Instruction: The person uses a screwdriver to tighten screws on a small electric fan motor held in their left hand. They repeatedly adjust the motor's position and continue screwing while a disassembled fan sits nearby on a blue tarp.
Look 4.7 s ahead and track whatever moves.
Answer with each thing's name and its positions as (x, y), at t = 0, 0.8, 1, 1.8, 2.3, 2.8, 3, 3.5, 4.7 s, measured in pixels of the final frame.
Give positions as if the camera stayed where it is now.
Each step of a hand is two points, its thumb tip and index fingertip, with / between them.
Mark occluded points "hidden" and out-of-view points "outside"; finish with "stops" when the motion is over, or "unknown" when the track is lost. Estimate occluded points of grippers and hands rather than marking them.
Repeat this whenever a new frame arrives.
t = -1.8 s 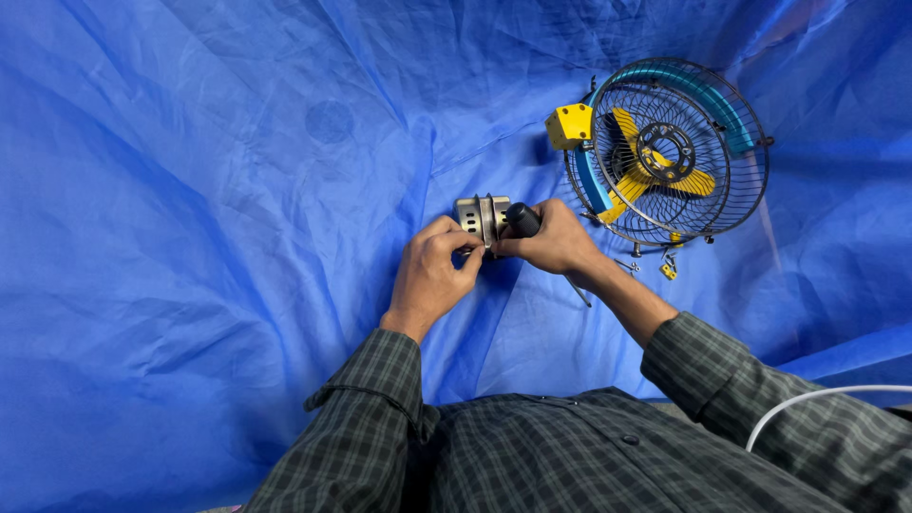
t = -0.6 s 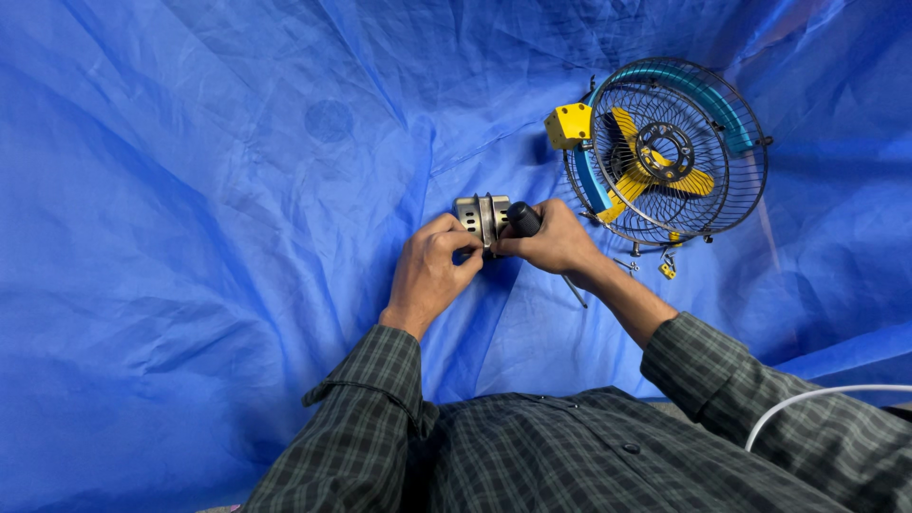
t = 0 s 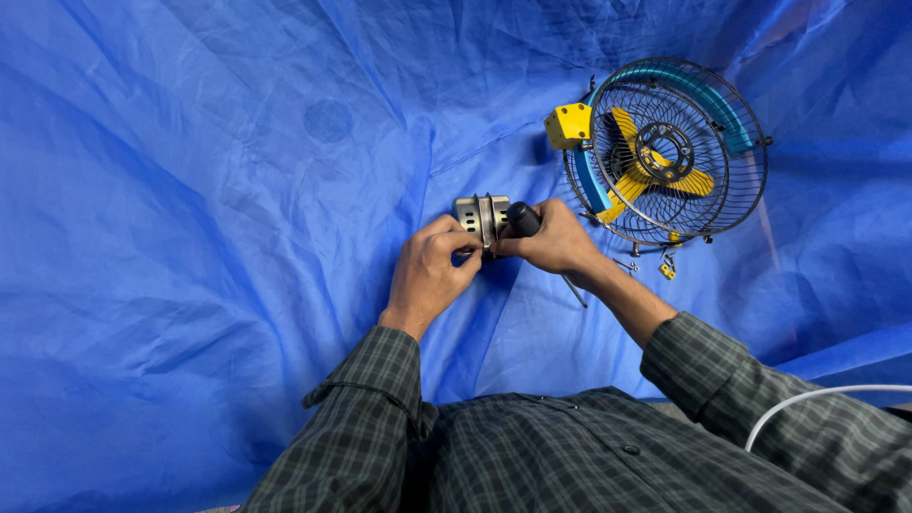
black-handled screwdriver: (547, 251) (547, 250) (546, 251) (547, 248) (568, 241) (596, 209) (599, 206) (597, 217) (587, 229)
right hand: (503, 248)/(509, 245) (501, 247)/(509, 244) (501, 247)/(510, 244) (501, 244)/(509, 240) (527, 218)/(529, 215) (660, 160)/(606, 173) (657, 170)/(637, 188) (651, 189)/(637, 199) (630, 203)/(615, 216)

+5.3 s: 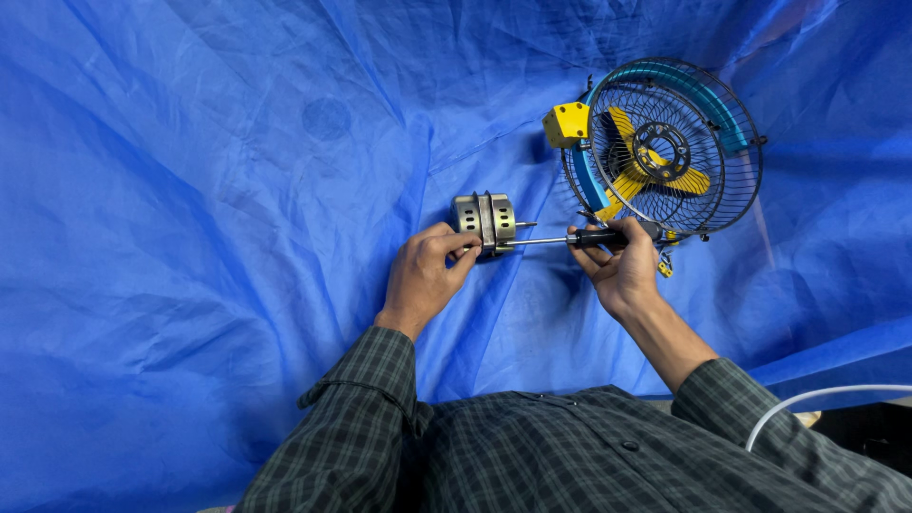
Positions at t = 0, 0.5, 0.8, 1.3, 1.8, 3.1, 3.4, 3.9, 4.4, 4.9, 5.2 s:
right hand: (615, 220)/(609, 230) (615, 220)/(607, 231) (609, 222)/(600, 233) (616, 223)/(604, 234) (614, 222)/(603, 232) (607, 224)/(606, 233) (604, 227)/(602, 226) (610, 222)/(610, 231) (612, 228)/(605, 243) (605, 228)/(609, 233) (608, 237)/(616, 236)

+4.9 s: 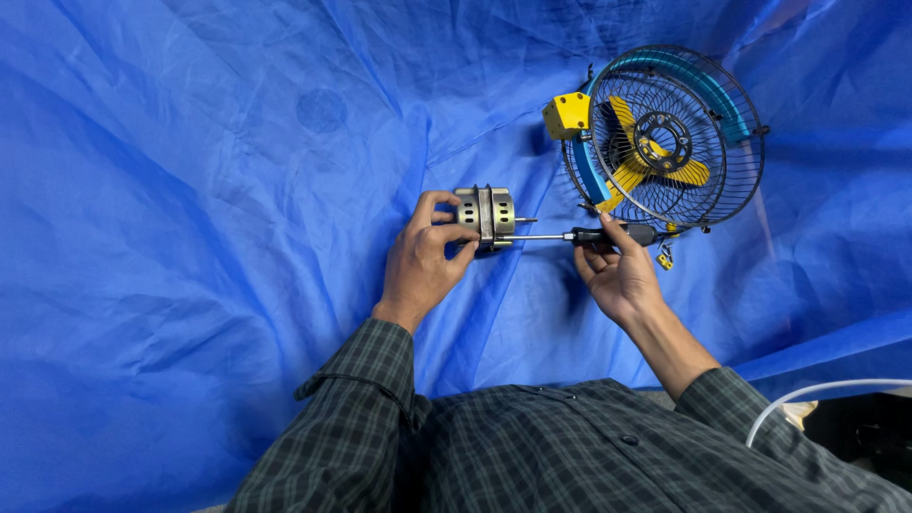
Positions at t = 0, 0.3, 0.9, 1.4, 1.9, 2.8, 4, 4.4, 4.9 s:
black-handled screwdriver: (580, 235) (580, 233) (574, 244) (539, 252) (542, 250) (535, 248) stops
right hand: (603, 217)/(607, 223) (605, 226)/(614, 226) (526, 232)/(530, 229) (495, 242)/(509, 240) (493, 239)/(507, 242) (485, 240)/(505, 240) stops

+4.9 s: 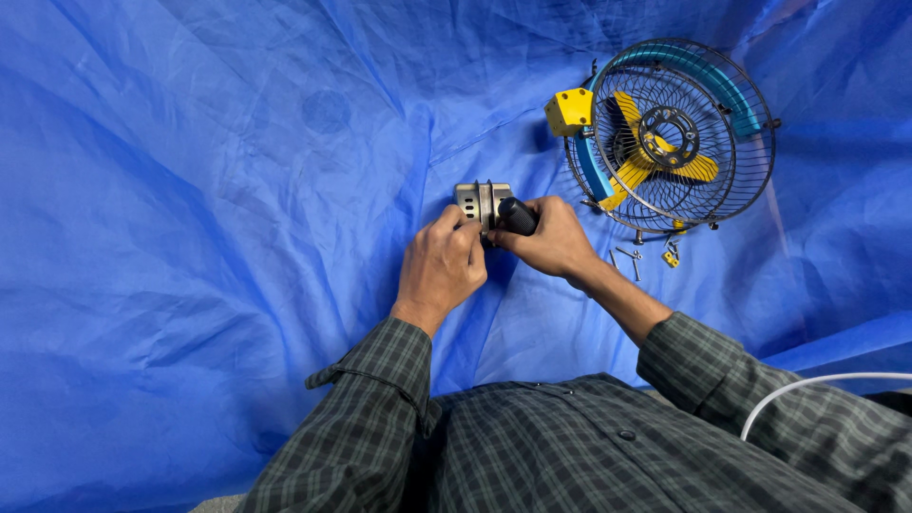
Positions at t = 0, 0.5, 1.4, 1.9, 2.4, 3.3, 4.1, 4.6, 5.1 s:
left hand: (472, 237)/(476, 231) (471, 239)/(473, 234) (473, 247)/(471, 242) (470, 227)/(467, 229) (476, 235)/(476, 228) (476, 245)/(469, 248) (475, 240)/(472, 224) (471, 238)/(474, 208) (471, 242)/(469, 205)

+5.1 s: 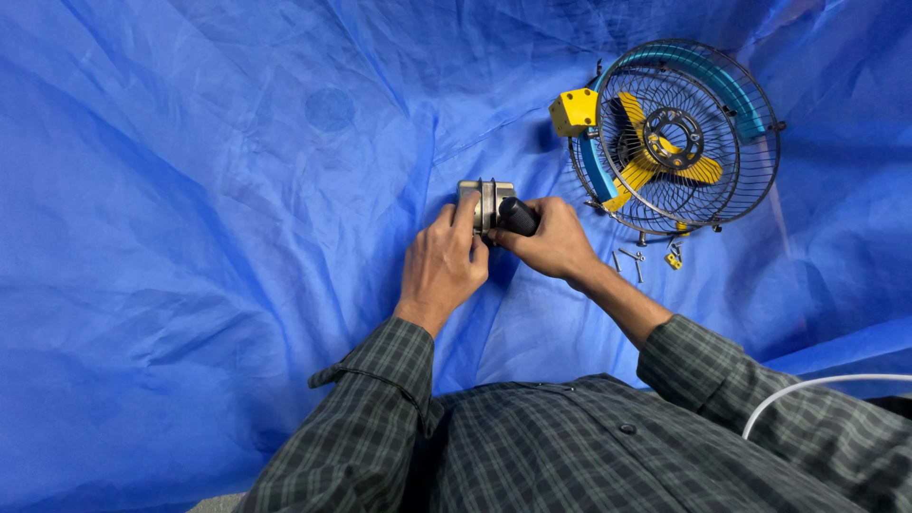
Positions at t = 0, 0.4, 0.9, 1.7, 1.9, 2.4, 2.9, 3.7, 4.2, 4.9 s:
black-handled screwdriver: (544, 247) (544, 246) (545, 246) (596, 220) (594, 222) (589, 224) (582, 233) (585, 226) (587, 228) (586, 218)
left hand: (473, 242)/(470, 205) (481, 243)/(473, 236) (475, 244)/(471, 227) (479, 235)/(479, 229) (480, 235)/(479, 231) (479, 233)/(479, 228) (478, 239)/(478, 233) (475, 241)/(474, 228) (479, 243)/(475, 220) (478, 238)/(477, 197)
right hand: (495, 236)/(515, 237) (493, 236)/(514, 238) (496, 239)/(512, 237) (652, 187)/(635, 199) (648, 198)/(628, 208) (641, 202)/(614, 214) (620, 221)/(610, 229) (610, 203)/(603, 209) (600, 204)/(600, 217) (600, 210)/(602, 213)

